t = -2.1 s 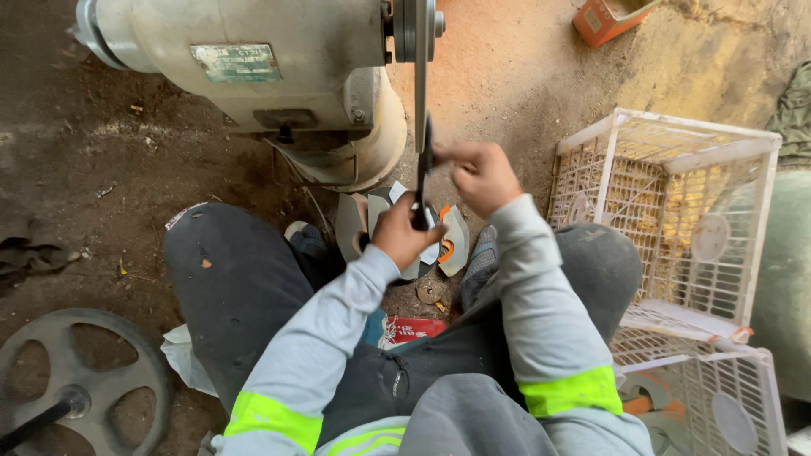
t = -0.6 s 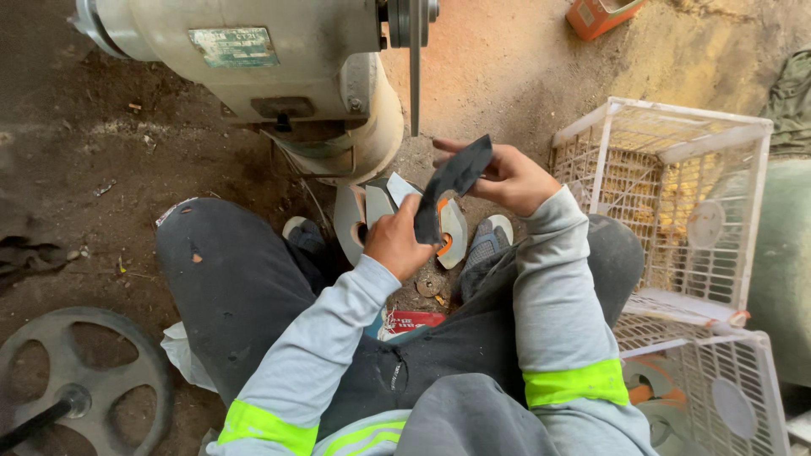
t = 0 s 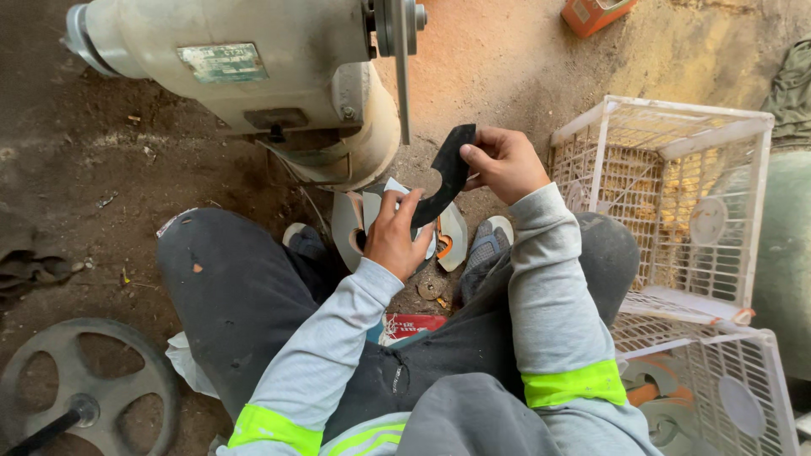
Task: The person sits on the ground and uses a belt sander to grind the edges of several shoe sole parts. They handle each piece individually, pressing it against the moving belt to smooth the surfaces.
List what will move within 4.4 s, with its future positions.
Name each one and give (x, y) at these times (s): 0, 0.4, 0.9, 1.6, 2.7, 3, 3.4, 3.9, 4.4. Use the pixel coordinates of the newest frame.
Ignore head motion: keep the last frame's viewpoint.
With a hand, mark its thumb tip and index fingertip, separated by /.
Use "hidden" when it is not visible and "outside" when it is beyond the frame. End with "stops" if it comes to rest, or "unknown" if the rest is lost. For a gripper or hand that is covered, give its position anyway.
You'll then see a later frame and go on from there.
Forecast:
black curved sole piece: (450, 175) (418, 150) (433, 182) (418, 145) (433, 153) (468, 178) (429, 143) (418, 148) (419, 144)
left hand: (429, 229)/(419, 194) (427, 189)/(430, 168) (419, 229)/(412, 199) (427, 201)/(428, 193) (447, 218)/(438, 200) (449, 228)/(427, 200) (440, 200)/(442, 190) (424, 199)/(435, 189) (427, 185)/(439, 179)
right hand: (465, 150)/(454, 144) (436, 131)/(416, 98) (469, 171)/(441, 161) (436, 155)/(417, 117) (443, 160)/(434, 148) (486, 180)/(480, 165) (458, 130)/(438, 117) (448, 158)/(420, 129) (444, 135)/(422, 110)

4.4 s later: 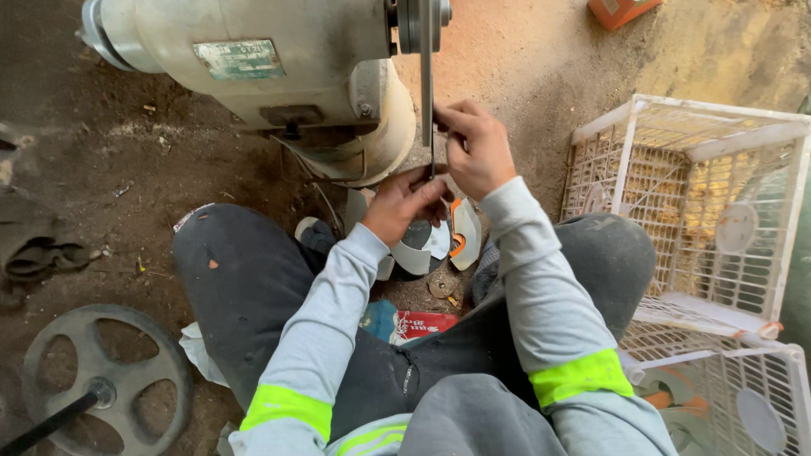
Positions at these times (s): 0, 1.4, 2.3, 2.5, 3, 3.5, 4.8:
black curved sole piece: (432, 146) (427, 188) (438, 193) (439, 195) (435, 208) (444, 210) (444, 210)
light blue-grey curved sole piece: (438, 237) (438, 237) (438, 237) (438, 237) (389, 255) (371, 241) (460, 114)
left hand: (438, 187)/(450, 180) (422, 236)/(411, 203) (411, 238)/(402, 206) (420, 236)/(411, 203) (423, 240)/(413, 211) (399, 212)/(386, 186) (449, 186)/(447, 173)
right hand: (457, 136)/(435, 109) (472, 169)/(442, 160) (452, 197)/(450, 183) (450, 201)/(456, 181) (444, 212)/(453, 189) (417, 254)/(424, 223) (446, 117)/(441, 93)

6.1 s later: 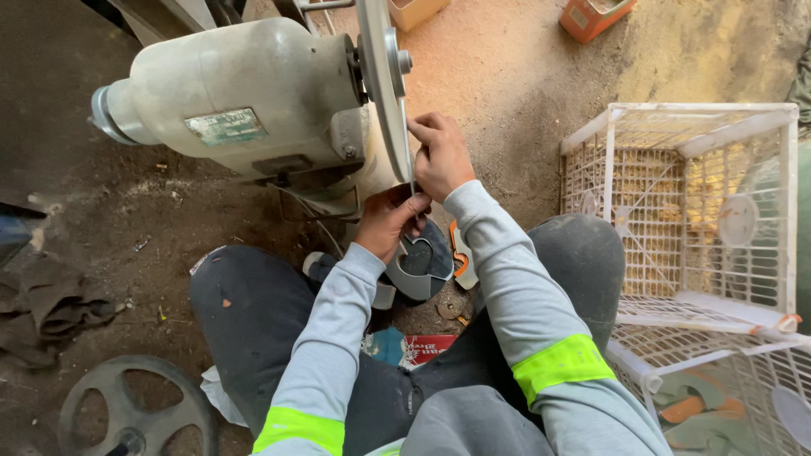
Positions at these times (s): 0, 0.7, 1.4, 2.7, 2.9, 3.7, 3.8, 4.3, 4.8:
light blue-grey curved sole piece: (411, 175) (413, 164) (421, 199) (446, 220) (450, 230) (412, 170) (411, 172) (427, 196) (410, 181)
left hand: (426, 197)/(429, 201) (432, 213)/(429, 200) (437, 251)/(426, 233) (453, 278)/(429, 252) (432, 275)/(415, 208) (440, 199)/(432, 185) (436, 204)/(431, 189) (443, 247)/(415, 214) (434, 212)/(430, 193)
right hand: (429, 146)/(409, 120) (440, 160)/(416, 131) (455, 188)/(421, 172) (460, 236)/(446, 196) (470, 235)/(455, 219) (440, 151)/(406, 110) (438, 156)/(404, 117) (462, 182)/(435, 175) (429, 155)/(403, 129)

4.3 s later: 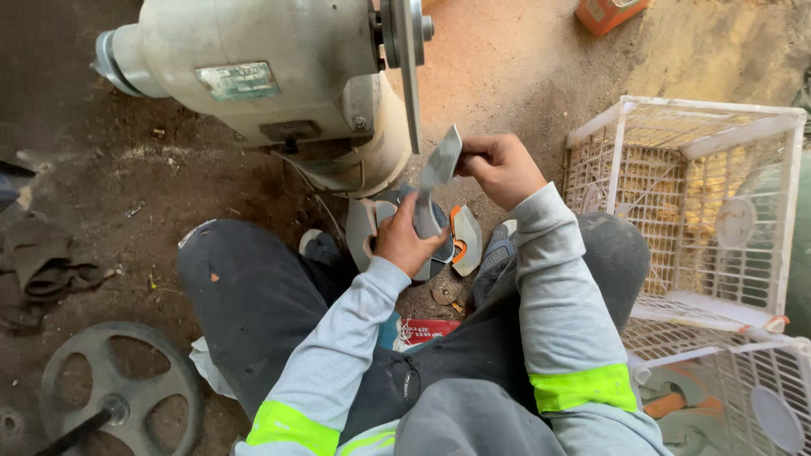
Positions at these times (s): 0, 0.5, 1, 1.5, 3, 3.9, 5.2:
light blue-grey curved sole piece: (435, 177) (419, 161) (431, 167) (427, 192) (420, 166) (421, 192) (421, 148)
left hand: (447, 231)/(421, 196) (442, 194)/(438, 176) (450, 222)/(429, 192) (442, 239)/(411, 201) (443, 208)/(434, 187) (432, 238)/(404, 200) (449, 210)/(434, 181)
right hand: (471, 165)/(445, 156) (440, 135)/(416, 106) (456, 154)/(435, 139) (462, 186)/(436, 181) (442, 150)/(418, 128) (463, 180)/(440, 171) (445, 143)/(423, 122)

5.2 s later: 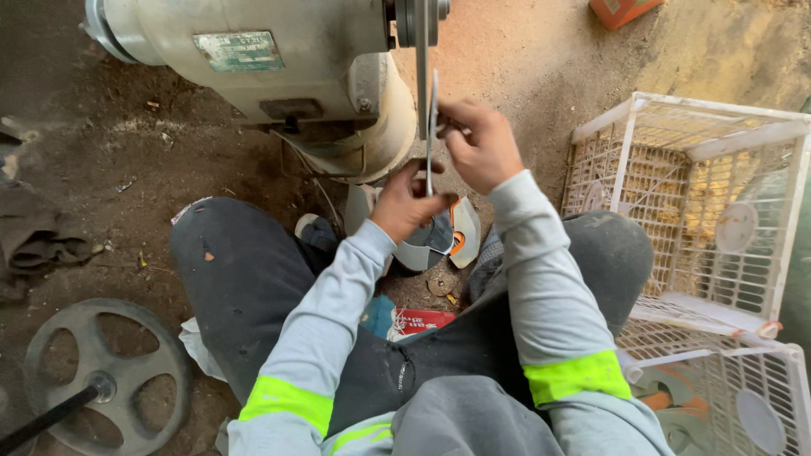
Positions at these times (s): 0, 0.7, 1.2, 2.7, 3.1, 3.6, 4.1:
light blue-grey curved sole piece: (431, 134) (463, 156) (455, 149) (432, 194) (439, 148) (436, 195) (422, 216)
left hand: (456, 200)/(440, 170) (439, 220)/(419, 177) (470, 216)/(458, 183) (402, 242)/(395, 199) (441, 211)/(434, 176) (431, 247)/(418, 204) (408, 239)/(414, 209)
right hand: (456, 130)/(434, 107) (485, 160)/(489, 150) (468, 161)/(478, 158) (484, 182)/(459, 177) (464, 149)/(439, 121) (470, 180)/(443, 160) (447, 230)/(428, 198)

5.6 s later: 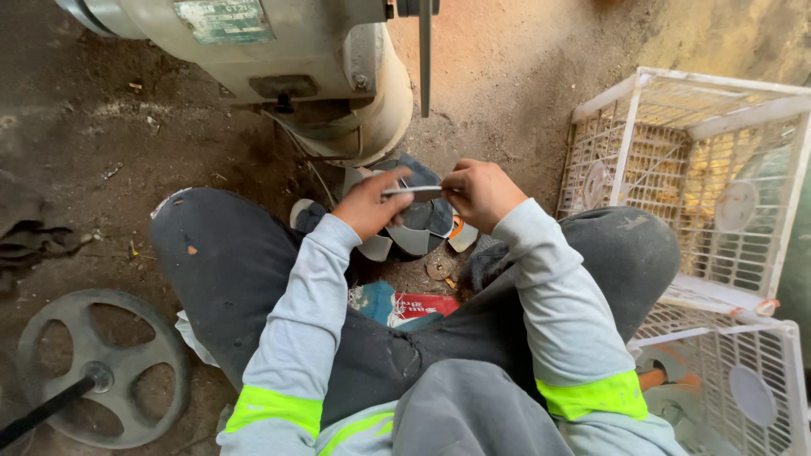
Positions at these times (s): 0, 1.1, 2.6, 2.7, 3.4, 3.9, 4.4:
light blue-grey curved sole piece: (416, 190) (448, 211) stops
grey curved sole piece: (405, 237) (388, 207) (445, 166) (451, 159) (432, 137) (447, 134) (434, 134)
left hand: (407, 197)/(406, 172) (388, 176)/(376, 152) (442, 215)/(428, 180) (442, 213)/(429, 175) (443, 181)/(442, 170) (452, 201)/(438, 162) (449, 164)/(443, 167)
right hand: (447, 196)/(442, 186) (404, 228)/(402, 211) (481, 163)/(449, 146) (485, 153)/(458, 135) (450, 133)/(431, 85) (475, 135)/(451, 111) (453, 116)/(432, 66)

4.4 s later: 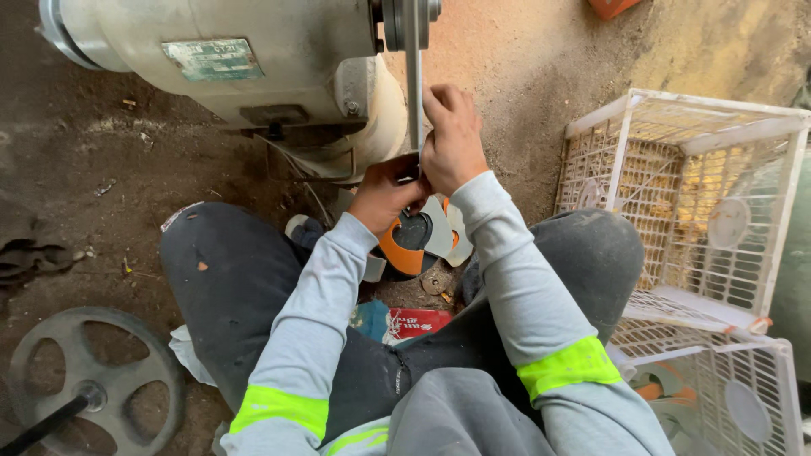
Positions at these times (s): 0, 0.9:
left hand: (435, 181)/(429, 183) (439, 208)/(435, 176)

